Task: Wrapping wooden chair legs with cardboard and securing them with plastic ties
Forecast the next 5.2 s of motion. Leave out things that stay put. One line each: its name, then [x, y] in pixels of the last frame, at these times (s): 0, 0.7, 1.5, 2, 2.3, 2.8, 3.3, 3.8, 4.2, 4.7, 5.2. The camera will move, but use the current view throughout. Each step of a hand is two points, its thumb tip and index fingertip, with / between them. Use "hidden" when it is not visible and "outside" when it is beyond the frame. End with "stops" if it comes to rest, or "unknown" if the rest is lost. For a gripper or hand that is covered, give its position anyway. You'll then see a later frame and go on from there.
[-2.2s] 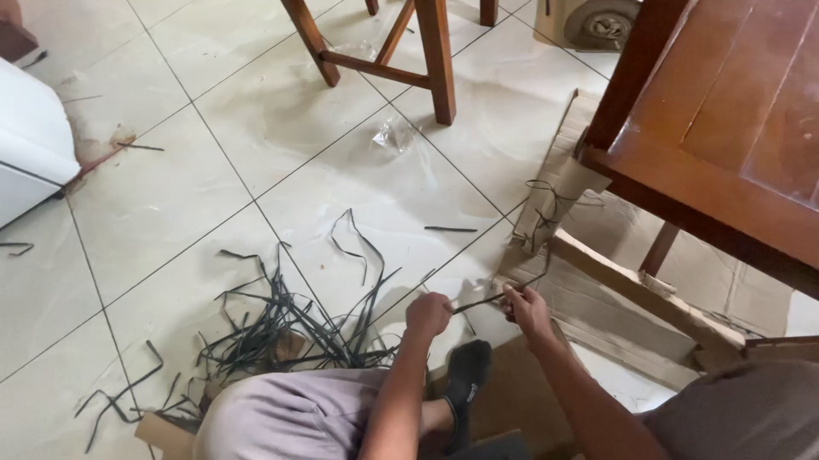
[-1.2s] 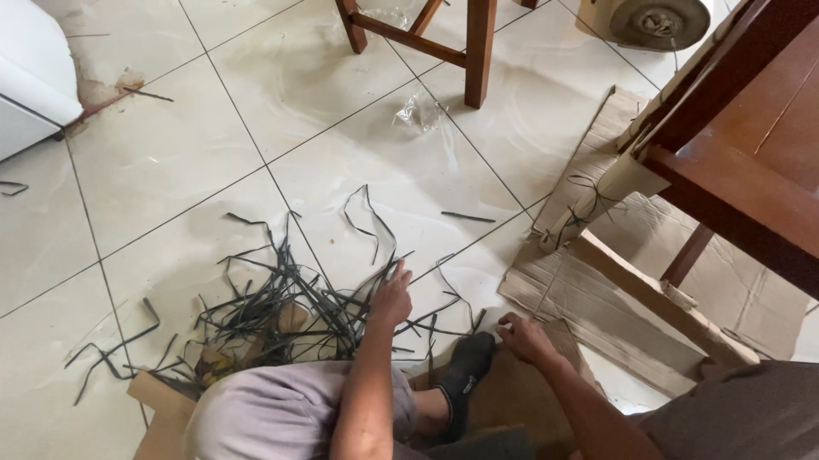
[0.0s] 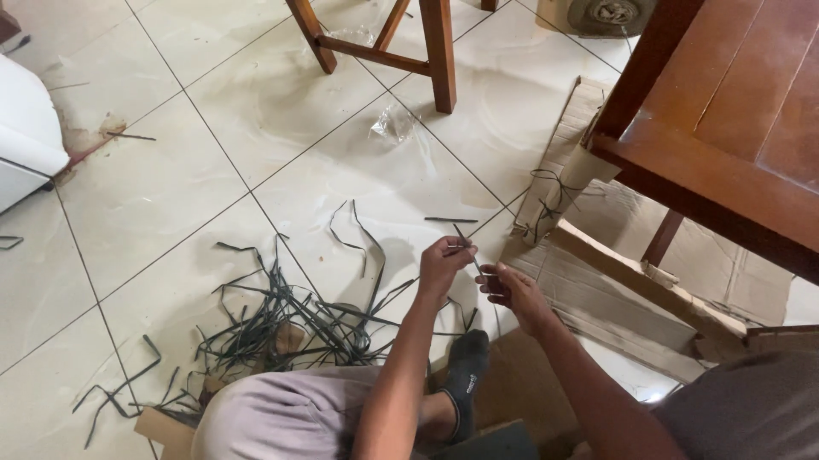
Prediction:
black plastic tie: [475, 259] [561, 285] [662, 363] [666, 360] [660, 354] [673, 353] [678, 352] [670, 352] [667, 351] [663, 358] [671, 359]
left hand: [475, 251]/[467, 242] [568, 265]/[559, 250] [674, 354]/[686, 342] [670, 353]/[683, 345] [668, 355]/[684, 346] [668, 357]/[681, 348] [674, 361]/[669, 347] [687, 350]/[674, 353] [683, 353]/[694, 353] [685, 349]/[688, 349] [699, 355]/[692, 353]
right hand: [500, 265]/[484, 267] [571, 297]/[569, 303] [673, 372]/[668, 377] [688, 370]/[682, 373] [683, 362]/[677, 363] [706, 353]/[694, 357] [716, 348]/[709, 357] [696, 353]/[694, 359] [709, 354]/[703, 359] [678, 368]/[666, 369] [683, 374]/[674, 371]

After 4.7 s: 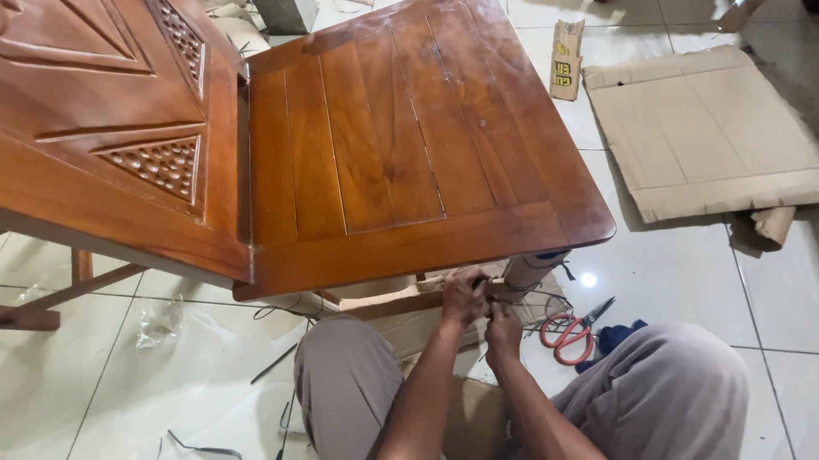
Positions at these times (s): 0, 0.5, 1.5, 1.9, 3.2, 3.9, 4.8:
right hand: [494, 298]/[490, 304] [492, 305]/[489, 306] [495, 291]/[499, 290] [499, 290]/[501, 292] [498, 297]/[503, 296] [498, 297]/[495, 293] [498, 297]/[496, 294]

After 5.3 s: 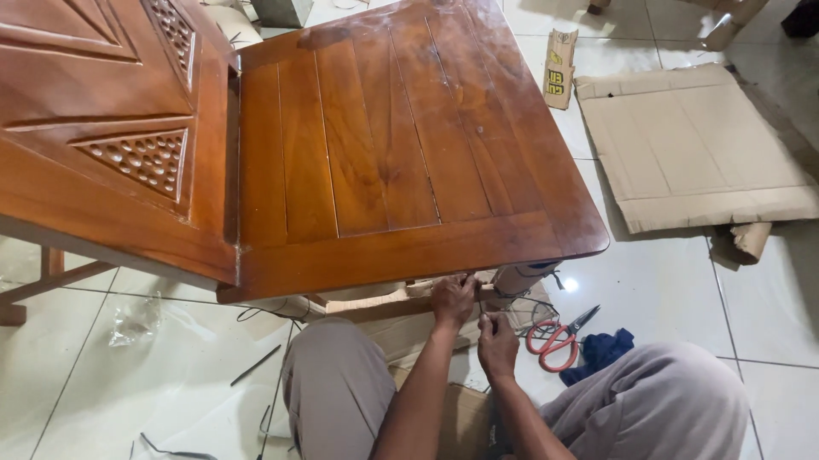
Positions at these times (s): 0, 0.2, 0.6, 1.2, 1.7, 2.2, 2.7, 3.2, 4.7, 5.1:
left hand: [474, 276]/[468, 285] [476, 276]/[469, 290] [474, 281]/[469, 287] [475, 279]/[473, 288] [478, 281]/[476, 277] [477, 280]/[477, 279] [478, 280]/[475, 281] [477, 291]/[477, 280] [480, 294]/[481, 290] [482, 293]/[483, 293]

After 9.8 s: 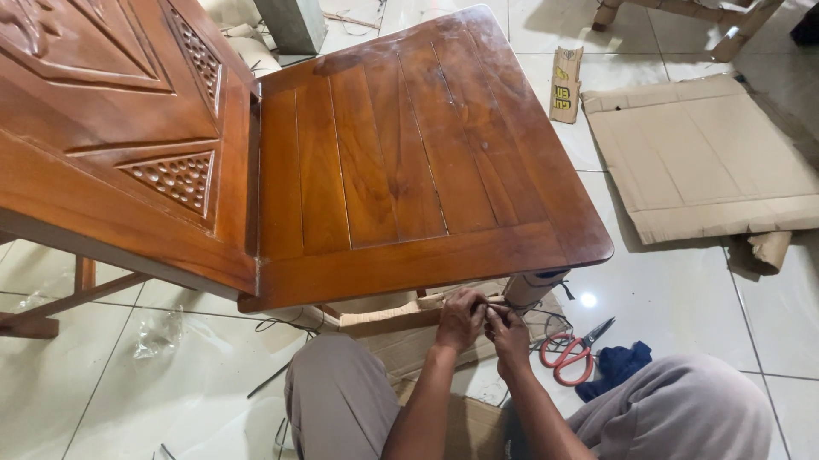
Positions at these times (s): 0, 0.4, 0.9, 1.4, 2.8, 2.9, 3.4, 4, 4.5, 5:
left hand: [481, 307]/[482, 304] [479, 305]/[481, 301] [478, 300]/[479, 296] [479, 301]/[478, 299] [463, 290]/[468, 292] [458, 287]/[463, 287] [457, 303]/[461, 302] [420, 361]/[419, 360] [359, 398]/[358, 397] outside/[284, 455]
right hand: [491, 312]/[485, 309] [490, 316]/[490, 314] [490, 321]/[490, 319] [489, 319]/[490, 325] [473, 348]/[476, 363] [473, 349]/[477, 367] [472, 359]/[476, 374] [435, 370]/[440, 383] [374, 400]/[383, 405] [343, 419]/[354, 415]

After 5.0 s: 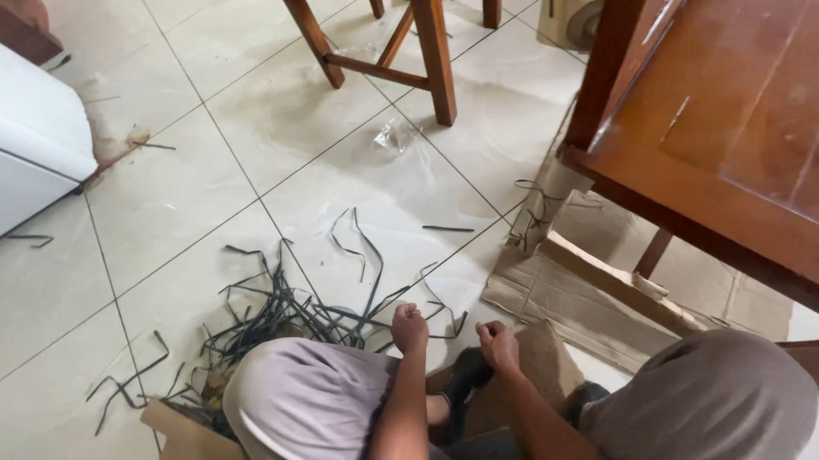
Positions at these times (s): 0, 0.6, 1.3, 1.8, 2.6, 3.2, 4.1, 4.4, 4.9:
black plastic tie: [388, 299] [388, 299] [388, 299] [391, 302] [421, 276] [463, 285] [518, 304] [545, 312] [588, 337]
left hand: [414, 311]/[416, 307] [419, 327]/[420, 324] [412, 329]/[413, 325] [393, 327]/[387, 304] [441, 314]/[445, 297] [471, 327]/[473, 322] [520, 293]/[514, 289] [544, 303]/[542, 297] [593, 313]/[596, 309]
right hand: [477, 325]/[481, 329] [464, 331]/[462, 330] [437, 351]/[427, 344] [439, 360]/[433, 353] [466, 294]/[455, 292] [460, 292]/[465, 297] [516, 305]/[514, 313] [539, 311]/[534, 318] [597, 350]/[588, 354]

